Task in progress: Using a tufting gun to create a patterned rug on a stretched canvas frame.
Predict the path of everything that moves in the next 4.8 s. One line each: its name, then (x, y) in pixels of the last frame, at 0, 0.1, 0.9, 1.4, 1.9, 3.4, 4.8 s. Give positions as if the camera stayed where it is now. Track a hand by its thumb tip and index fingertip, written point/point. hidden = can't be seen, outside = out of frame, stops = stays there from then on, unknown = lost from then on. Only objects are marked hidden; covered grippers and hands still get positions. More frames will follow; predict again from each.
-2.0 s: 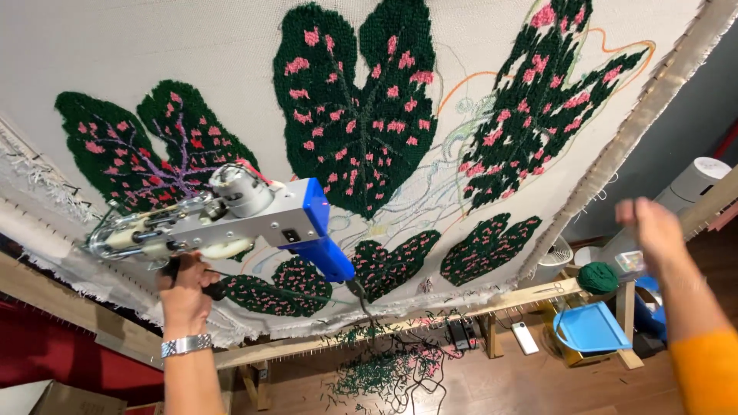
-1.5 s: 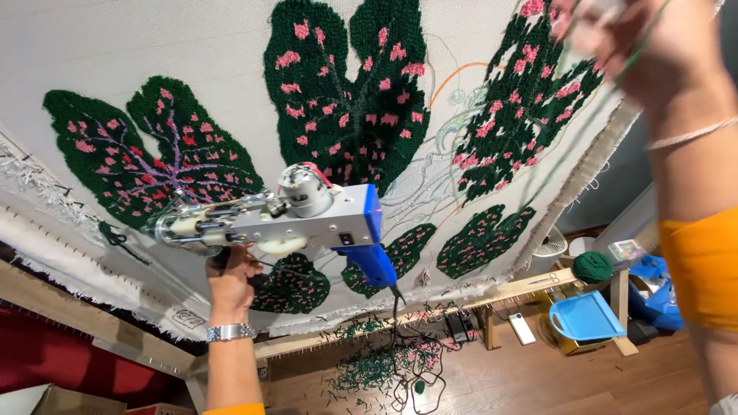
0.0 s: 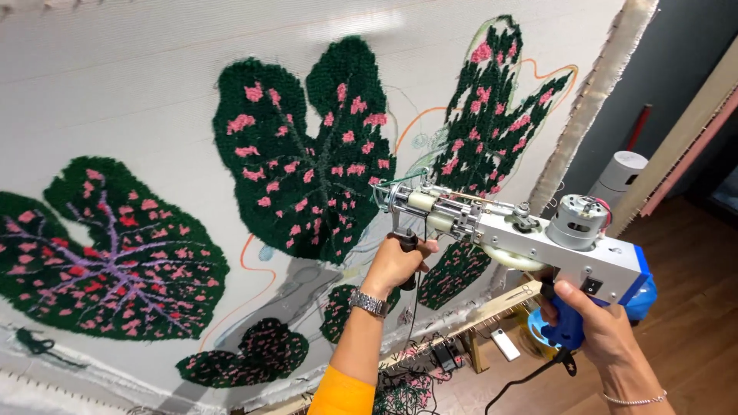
silver and blue tufting gun: (536, 244) (544, 245) (550, 236) (539, 214) (531, 209) (484, 201) (531, 216)
green yarn strand: (415, 297) (418, 300) (421, 295) (403, 274) (410, 265) (408, 221) (412, 267)
left hand: (436, 245)/(431, 249) (442, 237)/(439, 237) (444, 224)/(445, 227) (435, 196)/(434, 205) (427, 190)/(425, 197) (406, 173)/(409, 175) (436, 202)/(434, 210)
right hand: (561, 284)/(554, 276) (566, 284)/(556, 274) (574, 279)/(566, 267) (564, 261)/(560, 251) (545, 250)/(541, 242) (468, 251)/(467, 251) (536, 272)/(520, 265)

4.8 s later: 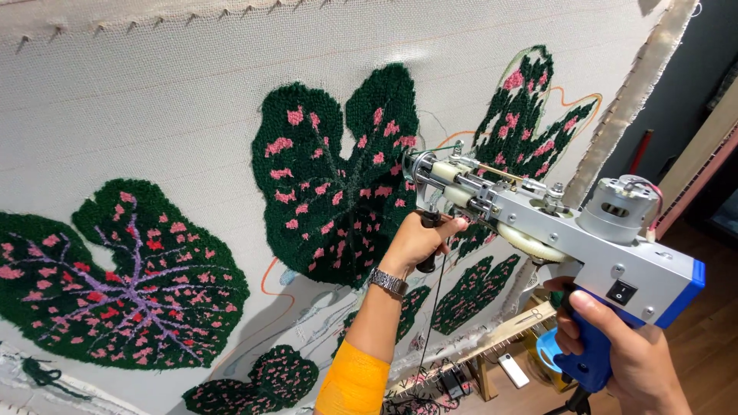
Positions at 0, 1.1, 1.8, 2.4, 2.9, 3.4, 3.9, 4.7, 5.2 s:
silver and blue tufting gun: (565, 240) (519, 230) (578, 249) (544, 234) (508, 235) (507, 228) (548, 232) (623, 262) (609, 269)
green yarn strand: (438, 288) (418, 266) (443, 287) (436, 272) (417, 251) (427, 248) (438, 261) (488, 269) (481, 282)
left hand: (464, 223)/(460, 230) (438, 197)/(434, 201) (469, 223)/(466, 229) (449, 211)/(448, 220) (420, 205)/(422, 213) (419, 198)/(420, 207) (450, 208)/(449, 213) (413, 169)/(390, 158) (387, 175)/(385, 172)
right hand: (576, 297)/(555, 289) (515, 283)/(511, 279) (599, 311)/(571, 297) (547, 289)/(537, 280) (495, 282)/(486, 287) (497, 273)/(481, 278) (557, 292)/(542, 282) (646, 336)/(597, 314) (631, 344)/(590, 314)

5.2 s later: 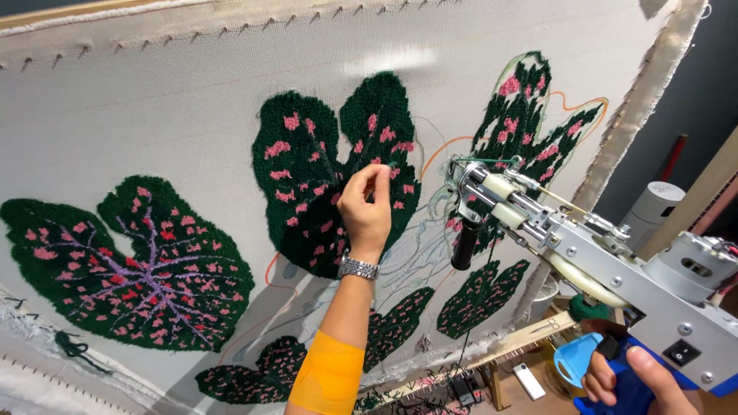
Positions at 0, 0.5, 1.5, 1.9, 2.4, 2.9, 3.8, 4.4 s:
silver and blue tufting gun: (617, 274) (592, 263) (577, 248) (538, 235) (512, 235) (529, 237) (574, 254) (533, 237)
green yarn strand: (484, 282) (458, 290) (448, 290) (438, 272) (435, 257) (443, 258) (448, 292) (441, 273)
left hand: (389, 173)/(388, 170) (473, 239)/(470, 223) (471, 241)/(463, 230) (457, 216)/(451, 219) (439, 202)/(435, 205) (446, 204)/(443, 198) (468, 234)/(462, 243) (454, 217)/(450, 224)
right hand: (636, 352)/(596, 321) (622, 335)/(576, 311) (595, 310)/(572, 287) (536, 289)/(529, 279) (499, 282)/(494, 283) (529, 289)/(523, 281) (591, 318)/(565, 301) (536, 293)/(532, 282)

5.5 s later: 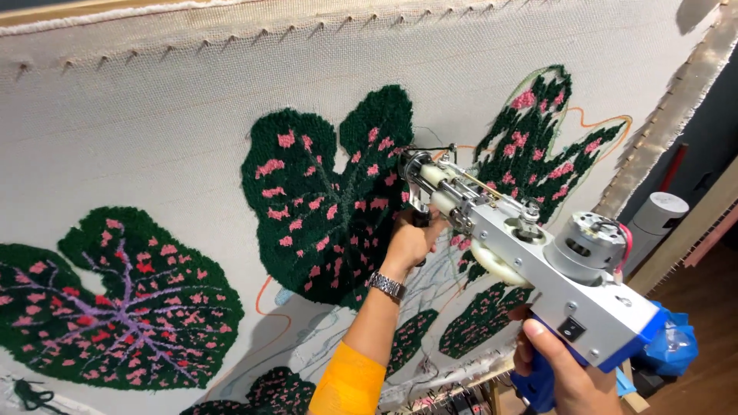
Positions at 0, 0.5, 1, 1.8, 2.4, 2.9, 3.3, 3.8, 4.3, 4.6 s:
silver and blue tufting gun: (536, 267) (627, 289) (617, 295) (546, 276) (541, 265) (567, 271) (644, 296) (664, 310) (653, 308) (643, 304)
green yarn strand: (444, 282) (468, 312) (465, 324) (440, 295) (435, 283) (443, 289) (476, 313) (488, 299) (484, 313) (473, 317)
left hand: (450, 222)/(447, 220) (490, 252)/(492, 257) (489, 267)/(480, 272) (456, 235)/(453, 238) (449, 222)/(448, 224) (456, 230)/(456, 222) (492, 265)/(496, 267) (433, 208)/(410, 185) (393, 193)/(392, 189) (459, 249)/(449, 237)
right hand: (532, 326)/(528, 312) (656, 371)/(607, 336) (638, 373)/(605, 344) (545, 333)/(535, 321) (534, 324)/(525, 318) (567, 337)/(557, 310) (668, 384)/(612, 348) (684, 394)/(629, 355) (683, 397)/(625, 355) (674, 392)/(615, 357)

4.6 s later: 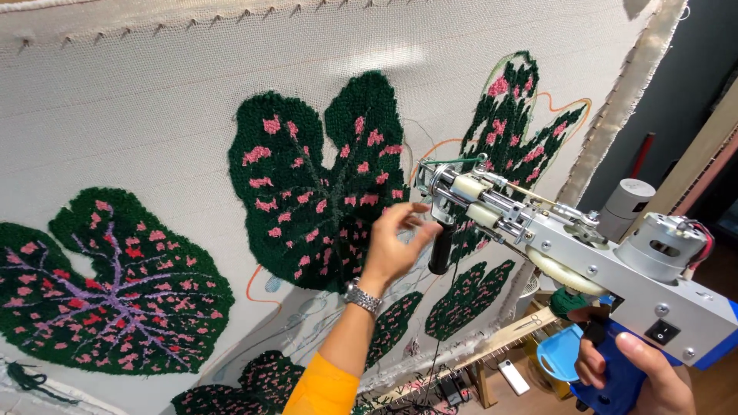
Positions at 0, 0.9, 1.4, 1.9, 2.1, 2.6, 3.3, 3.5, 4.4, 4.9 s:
silver and blue tufting gun: (600, 263) (574, 251) (520, 237) (502, 233) (506, 234) (539, 237) (585, 260) (570, 261) (507, 236) (515, 230)
green yarn strand: (452, 288) (434, 294) (418, 276) (420, 260) (422, 257) (424, 267) (444, 296) (443, 298) (422, 258) (431, 259)
left hand: (435, 223)/(426, 213) (456, 240)/(447, 248) (436, 216)/(432, 220) (422, 202)/(416, 200) (424, 196)/(421, 191) (439, 208)/(439, 202) (466, 238)/(460, 246) (463, 243)/(455, 253) (434, 203)/(431, 207) (433, 195)/(429, 194)
right hand: (626, 335)/(579, 313) (594, 314)/(560, 296) (521, 293)/(510, 283) (495, 283)/(490, 284) (497, 280)/(495, 275) (540, 294)/(530, 277) (603, 331)/(571, 311) (590, 329)/(567, 308) (503, 281)/(499, 279) (508, 277)/(504, 266)

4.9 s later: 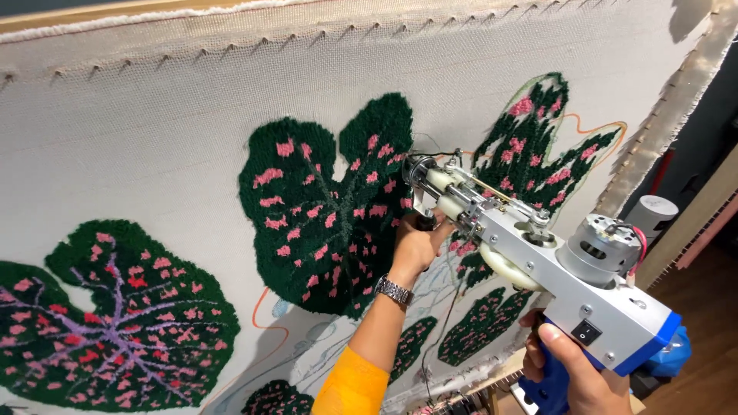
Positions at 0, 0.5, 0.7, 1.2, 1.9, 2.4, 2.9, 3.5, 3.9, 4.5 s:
silver and blue tufting gun: (548, 272) (544, 270) (551, 267) (572, 271) (665, 299) (642, 291) (559, 264) (553, 250) (617, 271) (659, 295)
green yarn strand: (450, 294) (453, 285) (457, 288) (455, 278) (484, 321) (469, 323) (445, 287) (445, 277) (460, 296) (482, 324)
left hand: (454, 224)/(449, 221) (453, 218)/(451, 211) (454, 214)/(450, 208) (458, 212)/(457, 206) (513, 269)/(505, 269) (499, 262)/(497, 260) (461, 221)/(460, 222) (459, 204)/(455, 205) (483, 228)/(485, 231) (506, 263)/(501, 266)
right hand: (542, 330)/(536, 314) (544, 327)/(549, 291) (551, 325)/(554, 292) (579, 335)/(571, 294) (685, 381)/(640, 343) (659, 362)/(638, 310) (563, 329)/(553, 318) (556, 316)/(550, 307) (637, 349)/(608, 322) (682, 379)/(631, 340)

